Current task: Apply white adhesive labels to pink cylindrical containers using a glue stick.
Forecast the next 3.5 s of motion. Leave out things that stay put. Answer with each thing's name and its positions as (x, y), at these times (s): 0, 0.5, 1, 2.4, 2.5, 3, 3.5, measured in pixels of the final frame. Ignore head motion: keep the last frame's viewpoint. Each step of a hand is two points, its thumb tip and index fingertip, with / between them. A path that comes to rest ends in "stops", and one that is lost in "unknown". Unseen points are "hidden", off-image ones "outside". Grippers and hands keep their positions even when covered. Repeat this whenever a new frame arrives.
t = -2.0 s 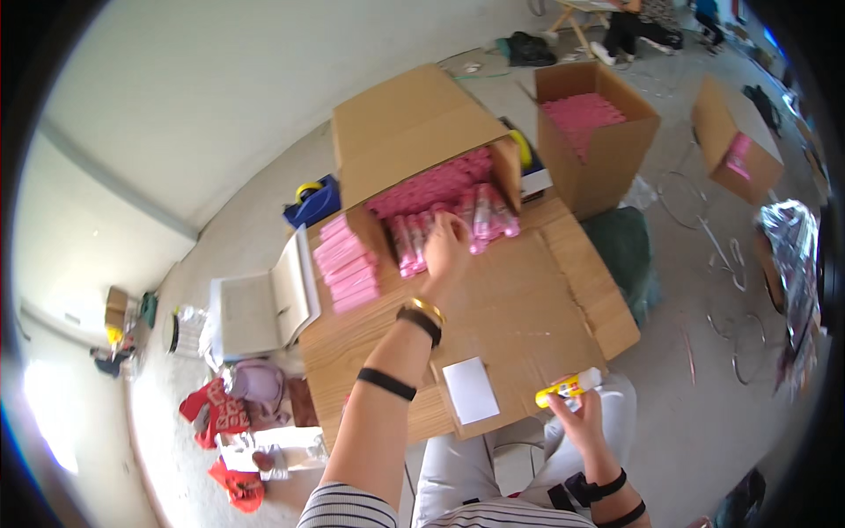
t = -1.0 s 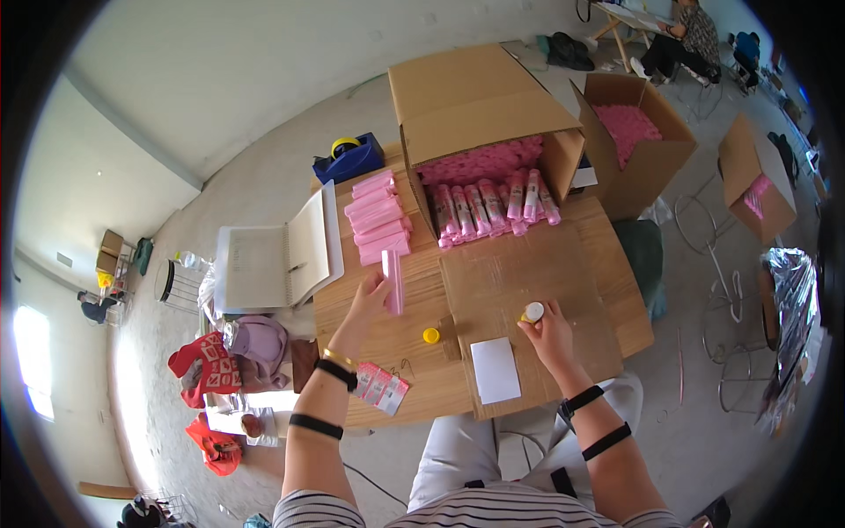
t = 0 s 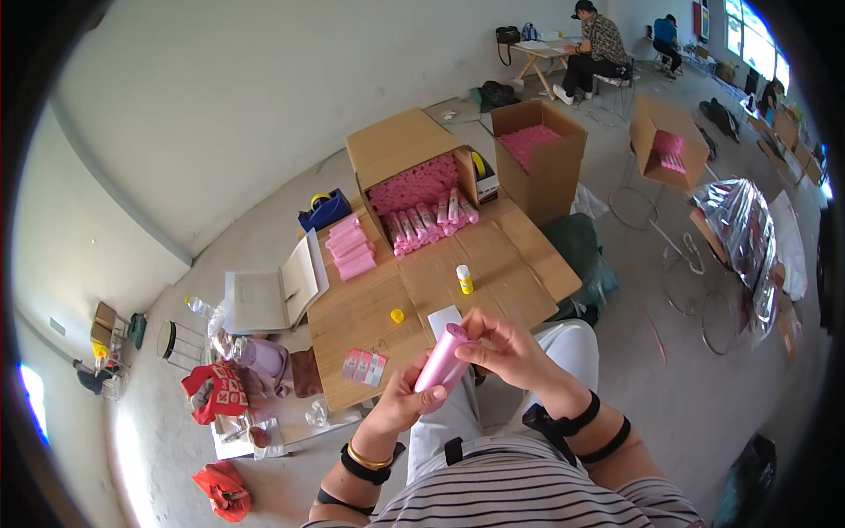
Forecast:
pink cylindrical roll: (442, 366) (475, 389) (477, 404) (462, 310) (468, 309) (495, 306) (466, 327)
left hand: (443, 389)/(453, 356) (481, 406)/(478, 386) (478, 417)/(490, 421) (459, 337)/(455, 342) (463, 333)/(456, 337) (458, 332)/(455, 314) (460, 347)/(471, 333)
right hand: (460, 352)/(468, 348) (491, 374)/(487, 364) (504, 407)/(495, 392) (483, 314)/(479, 316) (490, 313)/(485, 315) (520, 315)/(512, 313) (499, 327)/(494, 321)

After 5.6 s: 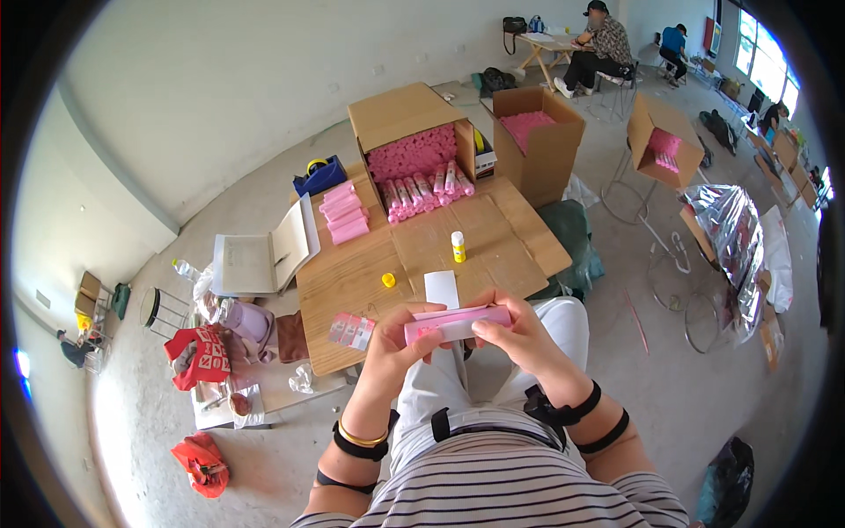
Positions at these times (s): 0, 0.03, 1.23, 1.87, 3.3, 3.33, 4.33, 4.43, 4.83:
pink cylindrical roll: (458, 322) (458, 324) (459, 333) (468, 338) (476, 346) (476, 346) (465, 342) (464, 339) (443, 311)
white paper label: (457, 326) (457, 328) (458, 336) (469, 339) (478, 346) (479, 345) (464, 342) (463, 339) (443, 311)
left hand: (440, 331)/(443, 317) (439, 332)/(441, 318) (435, 331)/(441, 320) (449, 344)/(454, 334) (468, 369)/(461, 352) (469, 368)/(462, 351) (444, 345)/(436, 333) (441, 339)/(430, 326) (423, 302)/(391, 275)
right hand: (475, 324)/(468, 313) (474, 326)/(468, 314) (479, 330)/(465, 322) (498, 334)/(482, 328) (514, 340)/(490, 340) (515, 340)/(490, 339) (483, 343)/(471, 332) (482, 340)/(474, 328) (456, 318)/(472, 308)

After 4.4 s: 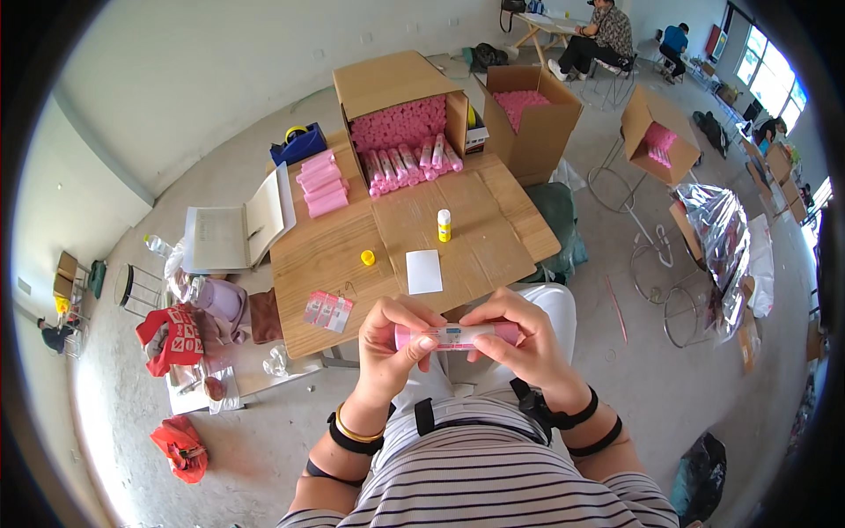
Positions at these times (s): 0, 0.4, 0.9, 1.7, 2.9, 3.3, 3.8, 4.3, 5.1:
yellow and white glue stick: (444, 224) (444, 224) (444, 224) (433, 265) (439, 352) (491, 278) (478, 260) (479, 239) (465, 260)
pink cylindrical roll: (457, 337) (432, 305) (395, 296) (419, 305) (411, 311) (396, 311) (306, 286) (361, 300) (410, 157)
white paper label: (456, 337) (432, 305) (395, 296) (419, 307) (411, 311) (395, 309) (306, 290) (359, 304) (410, 157)
left hand: (431, 337)/(419, 322) (409, 290)/(373, 258) (376, 272)/(406, 267) (397, 276)/(429, 289) (381, 293)/(418, 277) (385, 295)/(402, 282) (296, 300)/(290, 282) (358, 290)/(357, 280) (417, 160)/(401, 143)
right hand: (477, 339)/(468, 325) (445, 309)/(463, 298) (451, 247)/(460, 240) (422, 288)/(420, 261) (420, 361)/(418, 331) (473, 295)/(471, 278) (463, 281)/(462, 268) (463, 258)/(468, 248) (451, 280)/(454, 272)

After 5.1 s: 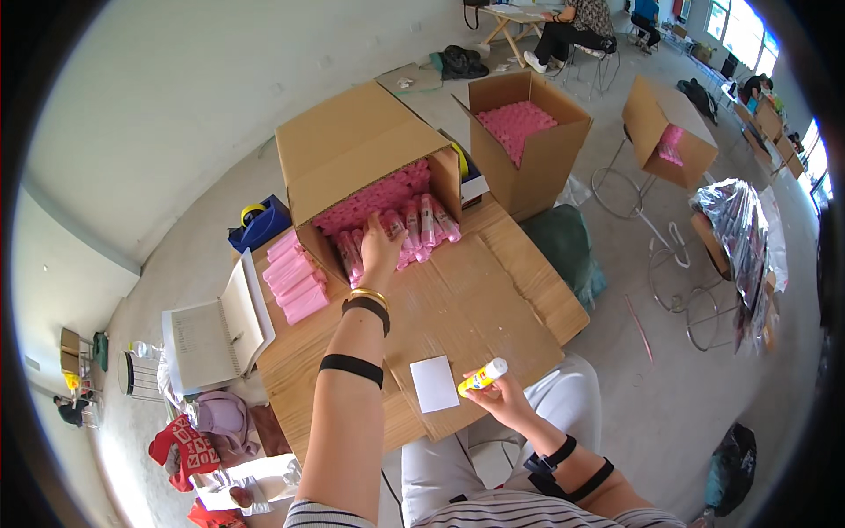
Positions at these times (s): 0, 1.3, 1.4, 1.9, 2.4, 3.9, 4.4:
yellow and white glue stick: (482, 378) (456, 336) stops
pink cylindrical roll: (308, 306) (308, 306) (308, 306) (323, 321) (379, 455) (506, 516) (505, 520)
left hand: (401, 233)/(377, 213) (321, 354)/(313, 340) (322, 334)/(315, 316) (326, 328)/(319, 325) (380, 447)/(381, 428) (493, 511)/(479, 496) (493, 518)/(483, 504)
right hand: (468, 393)/(469, 379) (470, 348)/(478, 324) (484, 357)/(492, 334) (507, 383)/(506, 375) (488, 427)/(486, 418) (505, 516)/(512, 494) (507, 516)/(510, 495)

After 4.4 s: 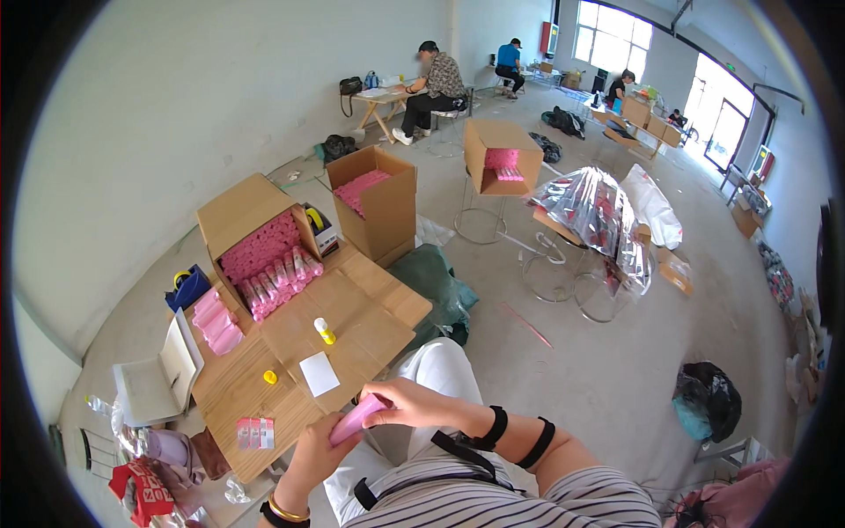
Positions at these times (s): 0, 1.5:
pink cylindrical roll: (357, 420) (341, 401)
left hand: (362, 439)/(352, 429) (335, 404)/(328, 400)
right hand: (366, 426)/(362, 407) (366, 389)/(359, 385)

